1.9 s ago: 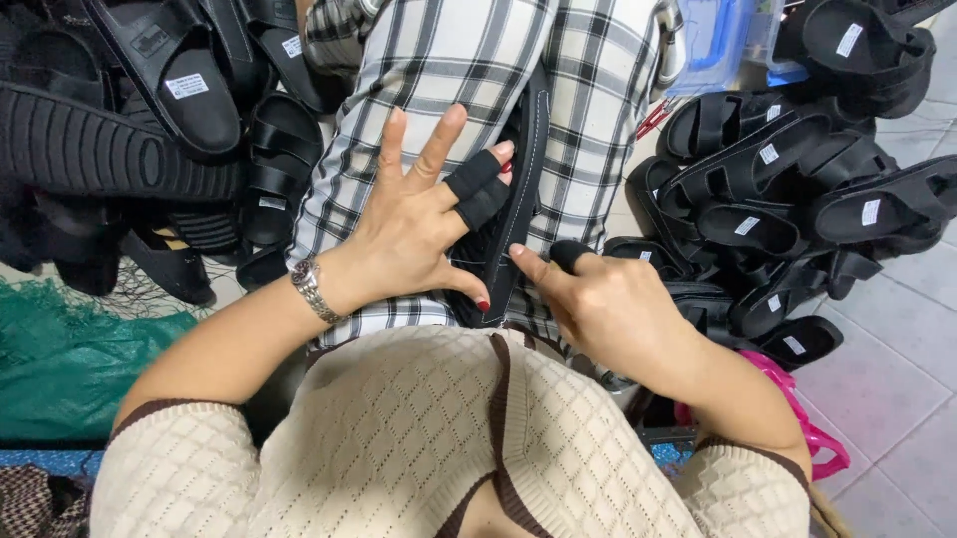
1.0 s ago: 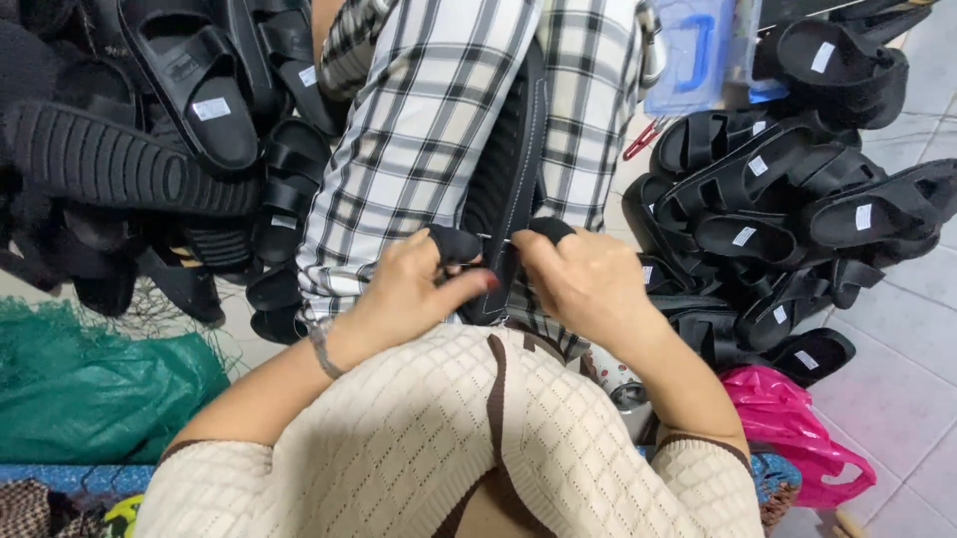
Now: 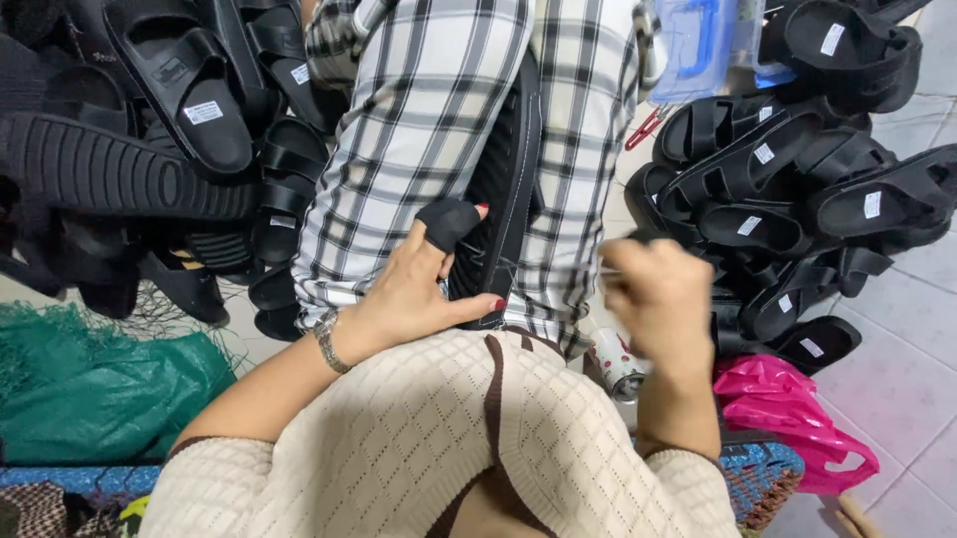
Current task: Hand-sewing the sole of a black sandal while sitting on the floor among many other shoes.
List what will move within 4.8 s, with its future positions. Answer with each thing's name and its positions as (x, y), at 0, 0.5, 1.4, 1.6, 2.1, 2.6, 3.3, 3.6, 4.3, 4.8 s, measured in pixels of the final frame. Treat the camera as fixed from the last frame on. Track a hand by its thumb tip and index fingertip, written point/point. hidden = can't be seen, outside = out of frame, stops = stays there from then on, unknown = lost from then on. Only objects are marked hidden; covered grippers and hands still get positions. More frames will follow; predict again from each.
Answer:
wooden-handled sewing awl: (616, 273) (551, 293) (592, 247) (570, 226) (550, 252) (560, 256) (527, 249) (539, 259) (584, 272) (639, 241)
thin sewing thread: (511, 265) (520, 265) (509, 260) (485, 273) (474, 252) (480, 250) (478, 250) (491, 248) (509, 260) (499, 251)
left hand: (501, 309)/(486, 203) (486, 279)/(474, 214) (460, 267)/(433, 258) (455, 315)/(416, 331) (415, 226)/(357, 210) (481, 299)/(501, 160) (455, 291)/(470, 265) (500, 298)/(479, 264) (504, 302)/(482, 199) (358, 204)/(335, 206)
right hand: (602, 278)/(591, 260) (561, 288)/(552, 266) (554, 252)/(548, 263) (529, 220)/(532, 230) (551, 269)/(519, 239) (567, 281)/(520, 238) (539, 271)/(531, 252) (541, 272)/(524, 252) (531, 285)/(540, 272) (626, 240)/(627, 225)

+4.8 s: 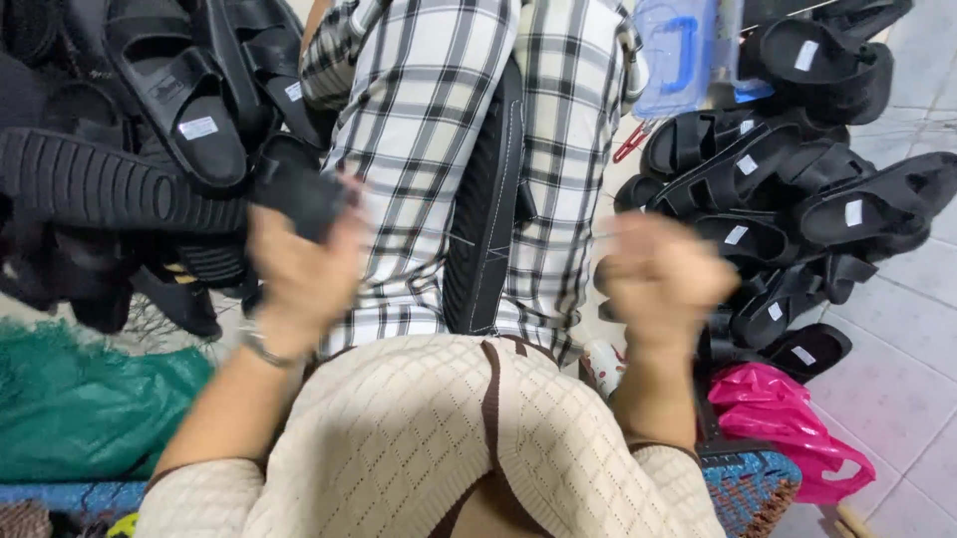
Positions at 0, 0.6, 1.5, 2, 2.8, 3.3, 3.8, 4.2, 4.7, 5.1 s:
wooden-handled sewing awl: (628, 239) (586, 246) (543, 243) (541, 246) (519, 237) (541, 243) (537, 243) (510, 233) (544, 236) (542, 241)
thin sewing thread: (490, 251) (493, 256) (471, 244) (472, 242) (478, 235) (467, 245) (469, 246) (466, 231) (465, 234) (474, 244)
left hand: (351, 207)/(329, 208) (443, 271)/(470, 250) (447, 270)/(436, 130) (479, 296)/(493, 154) (483, 282)/(471, 257) (446, 244)/(449, 223) (473, 260)/(473, 246) (456, 243)/(455, 230) (453, 246)/(450, 232) (470, 261)/(464, 244)
right hand: (615, 238)/(615, 223) (540, 260)/(538, 274) (551, 258)/(512, 232) (564, 267)/(510, 231) (533, 251)/(519, 236) (562, 260)/(518, 239) (549, 273)/(510, 237) (530, 253)/(503, 226) (573, 262)/(521, 228) (561, 258)/(514, 231)

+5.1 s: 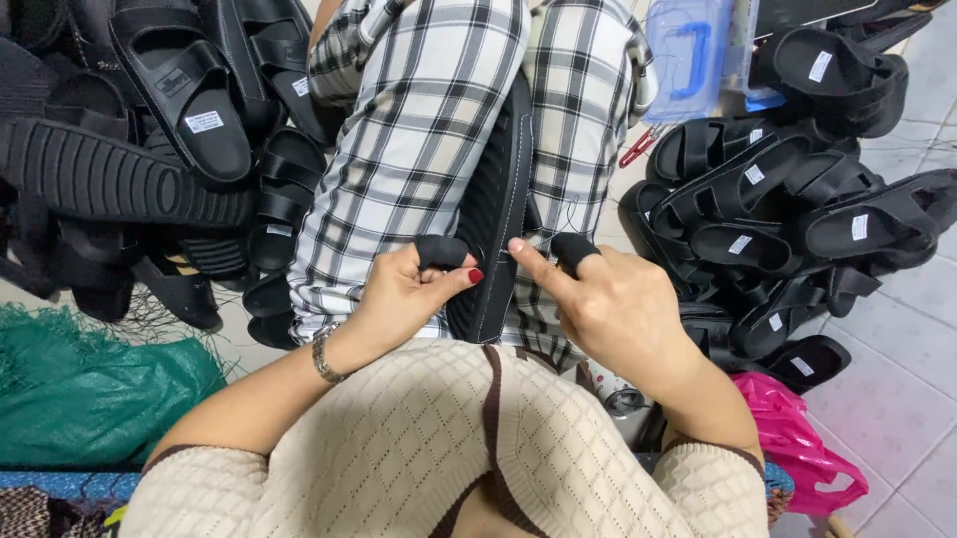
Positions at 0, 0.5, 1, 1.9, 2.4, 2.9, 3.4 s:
wooden-handled sewing awl: (547, 260) (529, 259) (522, 255) (556, 308) (759, 287) (600, 270) (508, 240)
thin sewing thread: (478, 257) (475, 255) (478, 253) (490, 254) (499, 253) (502, 261) hidden
left hand: (474, 274)/(469, 257) (471, 267)/(468, 254) (466, 262)/(463, 245) (435, 260)/(433, 233) (300, 224)/(288, 196) (471, 280)/(452, 244) (475, 322)/(452, 263)
right hand: (565, 278)/(520, 250) (535, 286)/(507, 247) (539, 269)/(513, 246) (562, 310)/(553, 307) (736, 254)/(746, 216) (561, 273)/(550, 287) (475, 226)/(550, 130)

